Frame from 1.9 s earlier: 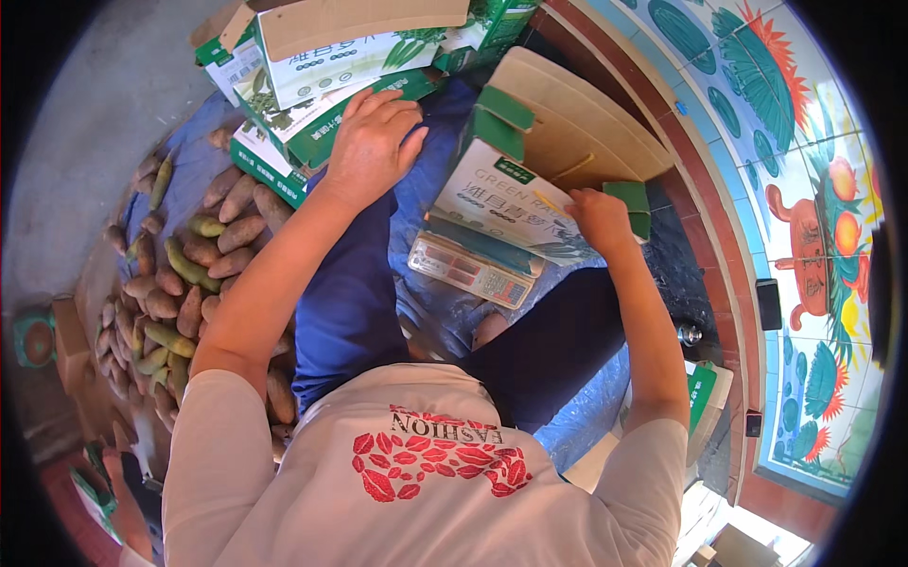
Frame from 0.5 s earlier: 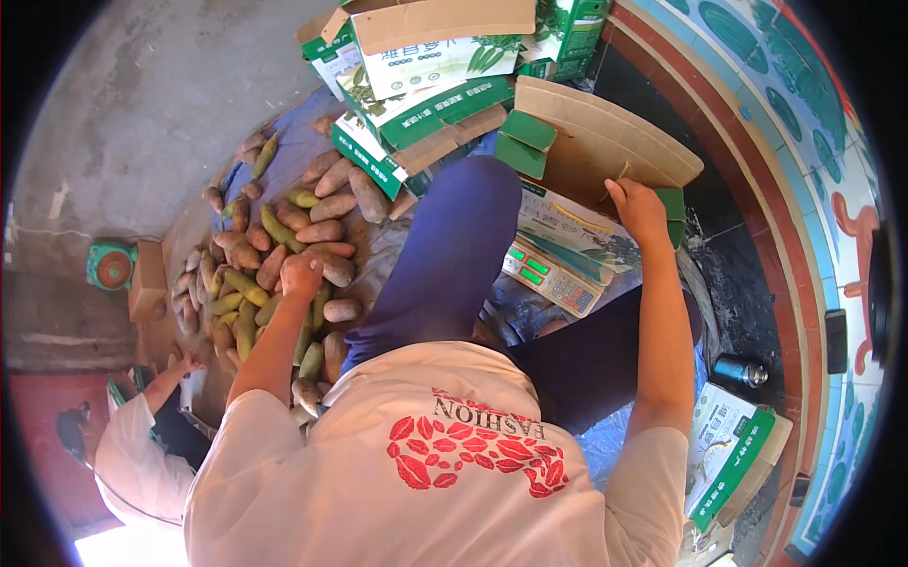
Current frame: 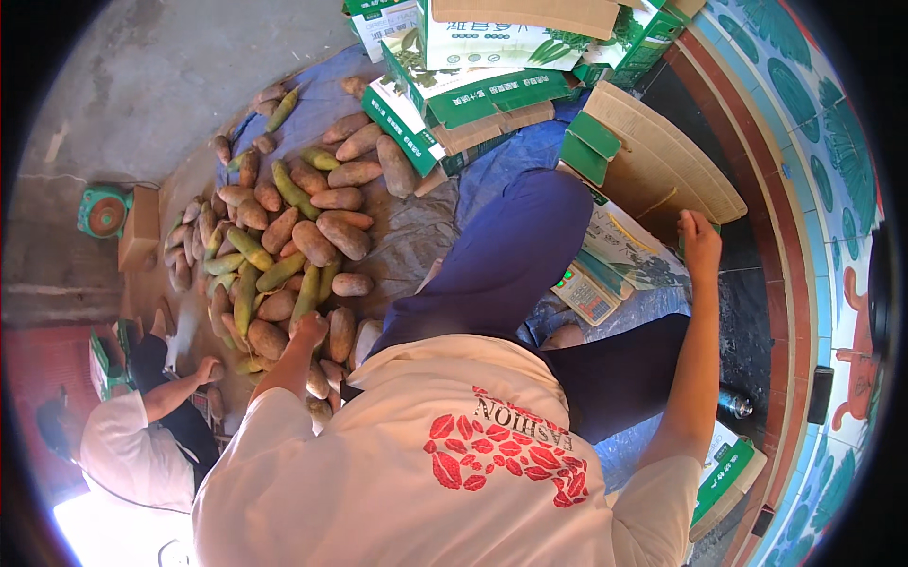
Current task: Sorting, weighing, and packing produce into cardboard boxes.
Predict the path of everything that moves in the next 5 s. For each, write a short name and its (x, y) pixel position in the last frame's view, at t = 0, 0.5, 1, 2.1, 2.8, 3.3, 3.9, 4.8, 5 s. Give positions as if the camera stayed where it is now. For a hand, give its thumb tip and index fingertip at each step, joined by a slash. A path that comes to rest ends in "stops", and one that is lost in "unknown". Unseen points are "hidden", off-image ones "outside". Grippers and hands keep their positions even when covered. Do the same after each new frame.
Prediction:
green radish: hidden hidden (412, 325) (378, 274) (559, 190) (708, 190) hidden hidden hidden
brown sweet potato: (366, 342) (366, 342) (366, 342) (366, 342) (366, 342) (366, 342) (372, 359) (377, 366) (372, 359)
left hand: (328, 322)/(321, 316) (350, 353)/(340, 333) (405, 333)/(401, 316) (392, 277)/(374, 273) (505, 197)/(538, 146) (386, 196)/(378, 175) (380, 335)/(378, 321) (385, 364)/(386, 343) (383, 359)/(385, 336)
right hand: (685, 214)/(686, 216) (743, 273)/(740, 276) (746, 279)/(743, 288) (731, 263)/(730, 268) (560, 236)/(601, 166) (726, 209)/(743, 203) (641, 227)/(658, 226) (647, 230)/(656, 216) (651, 217)/(655, 213)

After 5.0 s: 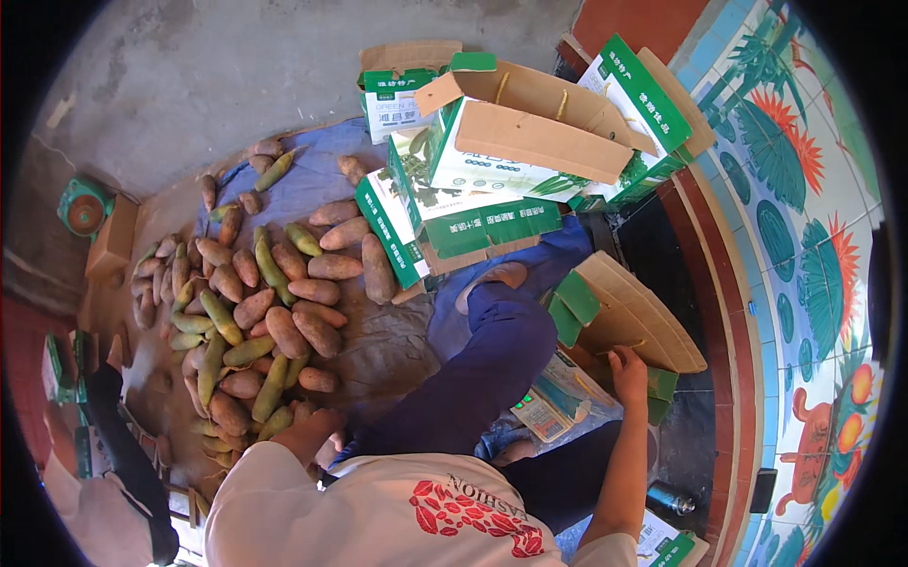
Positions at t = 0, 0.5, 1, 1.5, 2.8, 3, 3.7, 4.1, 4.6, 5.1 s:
brown sweet potato: (329, 448) (370, 363) (404, 281) (576, 350) (585, 359) hidden hidden hidden hidden hidden
green radish: hidden hidden hidden hidden hidden hidden hidden hidden (378, 446) (356, 441)
left hand: (340, 450)/(343, 427) (379, 376)/(368, 344) (388, 280)/(373, 268) (558, 364)/(556, 314) (339, 442)/(349, 432) (337, 436)/(348, 427) (400, 440)/(416, 431) (402, 437)/(423, 434) (396, 422)/(396, 416) (342, 431)/(349, 426)
right hand: (615, 355)/(619, 350) (613, 356)/(617, 349) (622, 348)/(626, 340) (630, 385)/(633, 336) (613, 369)/(619, 368) (624, 368)/(630, 371) (624, 379)/(628, 381) (624, 381)/(627, 382) (622, 382)/(622, 383) (618, 378)/(619, 380)

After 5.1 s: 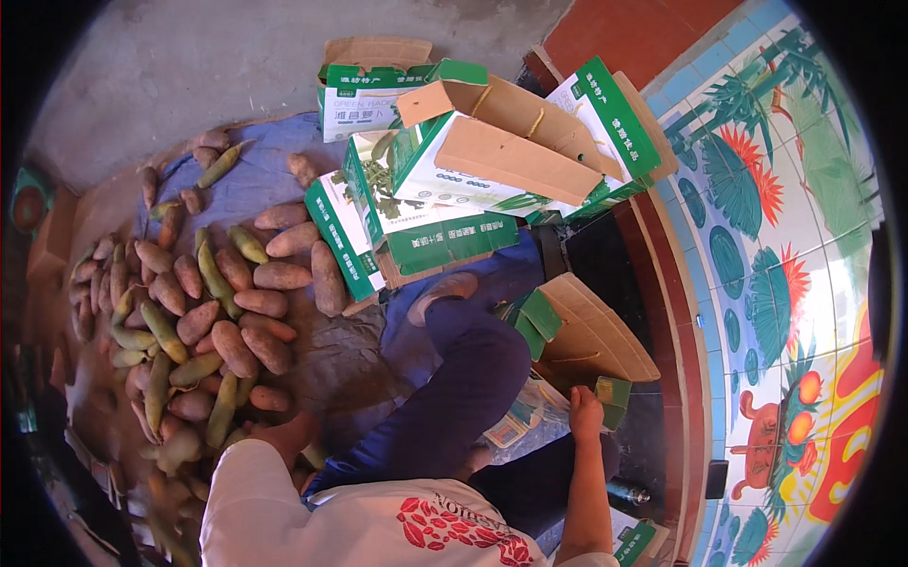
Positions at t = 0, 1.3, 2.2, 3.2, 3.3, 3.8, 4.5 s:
green radish: (312, 455) (450, 265) (586, 369) (557, 373) (559, 373) hidden hidden
left hand: (297, 445)/(303, 439) (394, 284)/(378, 269) (382, 347)/(380, 334) (300, 453)/(299, 444) (301, 453)/(303, 443) (308, 450)/(307, 439) (294, 471)/(294, 454)
right hand: (578, 390)/(578, 392) (595, 385)/(605, 375) (594, 407)/(624, 382) (577, 373)/(578, 366) (581, 373)/(580, 368) (573, 391)/(576, 385) (544, 397)/(552, 385)

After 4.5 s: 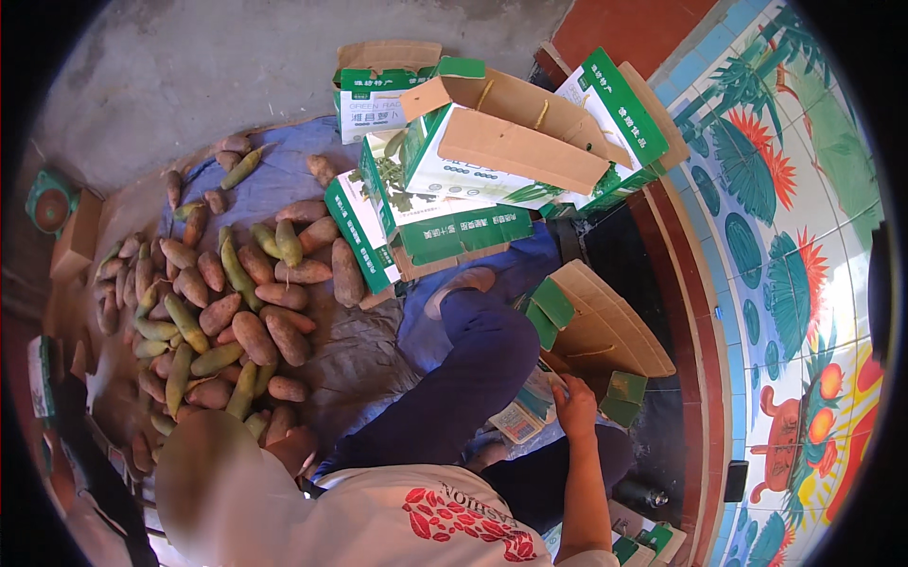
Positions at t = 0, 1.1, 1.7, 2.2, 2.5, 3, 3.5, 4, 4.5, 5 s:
brown sweet potato: hidden (492, 304) (602, 379) (581, 377) (577, 380) (584, 382) (576, 379) (568, 373) (572, 373) (574, 339)
left hand: (309, 461)/(310, 446) (476, 314)/(450, 277) (551, 376)/(554, 326) (364, 354)/(359, 340) (345, 398)/(339, 388) (353, 389)/(348, 381) (351, 387)/(340, 382) (354, 387)/(350, 380) (358, 395)/(352, 387) (358, 396)/(354, 390)
right hand: (558, 389)/(566, 378) (584, 384)/(612, 359) (595, 407)/(637, 377) (584, 393)/(605, 375) (593, 383)/(604, 372) (594, 387)/(611, 380) (582, 384)/(597, 373) (566, 386)/(581, 371) (576, 379)/(587, 366) (578, 376)/(582, 368)

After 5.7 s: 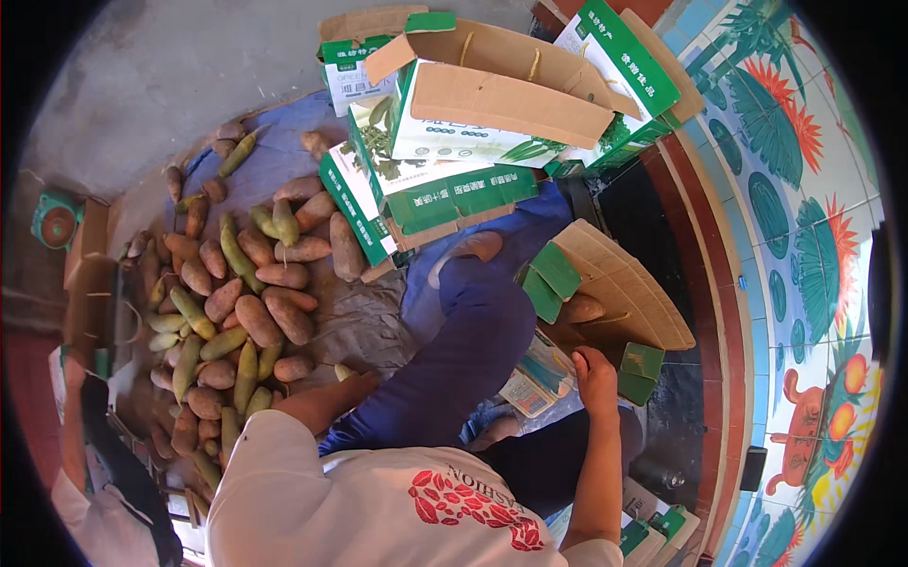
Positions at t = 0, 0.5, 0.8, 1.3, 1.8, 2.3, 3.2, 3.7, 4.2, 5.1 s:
green radish: (348, 374) (348, 374) (345, 395) (347, 411) (348, 400) (350, 347) (358, 260) (545, 254) (575, 326) (570, 333)
left hand: (374, 392)/(379, 385) (390, 409)/(392, 406) (359, 411)/(360, 410) (338, 419)/(341, 400) (353, 418)/(343, 395) (350, 366)/(334, 346) (351, 290)/(337, 287) (516, 296)/(502, 260) (559, 329)/(579, 300) (310, 345)/(307, 340)
right hand: (580, 355)/(583, 350) (586, 357)/(586, 355) (586, 357)/(585, 355) (586, 355)/(584, 357) (582, 351)/(582, 351) (576, 354)/(580, 352) (572, 367)/(581, 354) (583, 371)/(592, 360) (586, 368)/(594, 361) (593, 379)/(600, 367)

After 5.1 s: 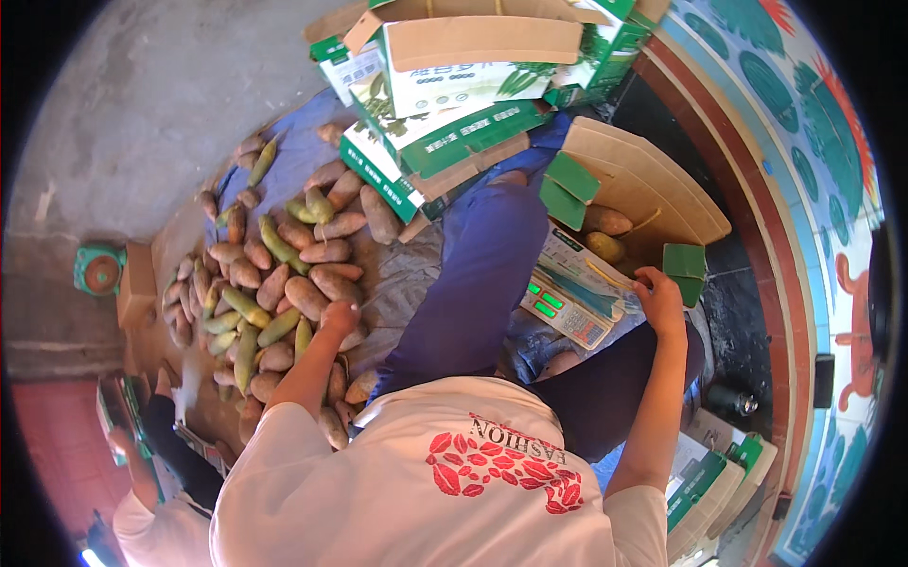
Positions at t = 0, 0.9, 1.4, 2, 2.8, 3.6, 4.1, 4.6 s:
brown sweet potato: (336, 285) (339, 290) (344, 302) (375, 307) (517, 153) (595, 236) (575, 233) hidden
left hand: (359, 311)/(356, 308) (343, 303)/(330, 282) (338, 300)/(330, 288) (383, 316)/(364, 305) (483, 169)/(478, 131) (583, 227)/(595, 221) (581, 217)/(589, 207) (445, 181)/(446, 166)
right hand: (639, 288)/(643, 274) (650, 287)/(651, 277) (650, 284)/(648, 278) (646, 289)/(643, 277) (625, 289)/(628, 282) (620, 293)/(624, 284) (617, 290)/(621, 281) (624, 291)/(629, 282)

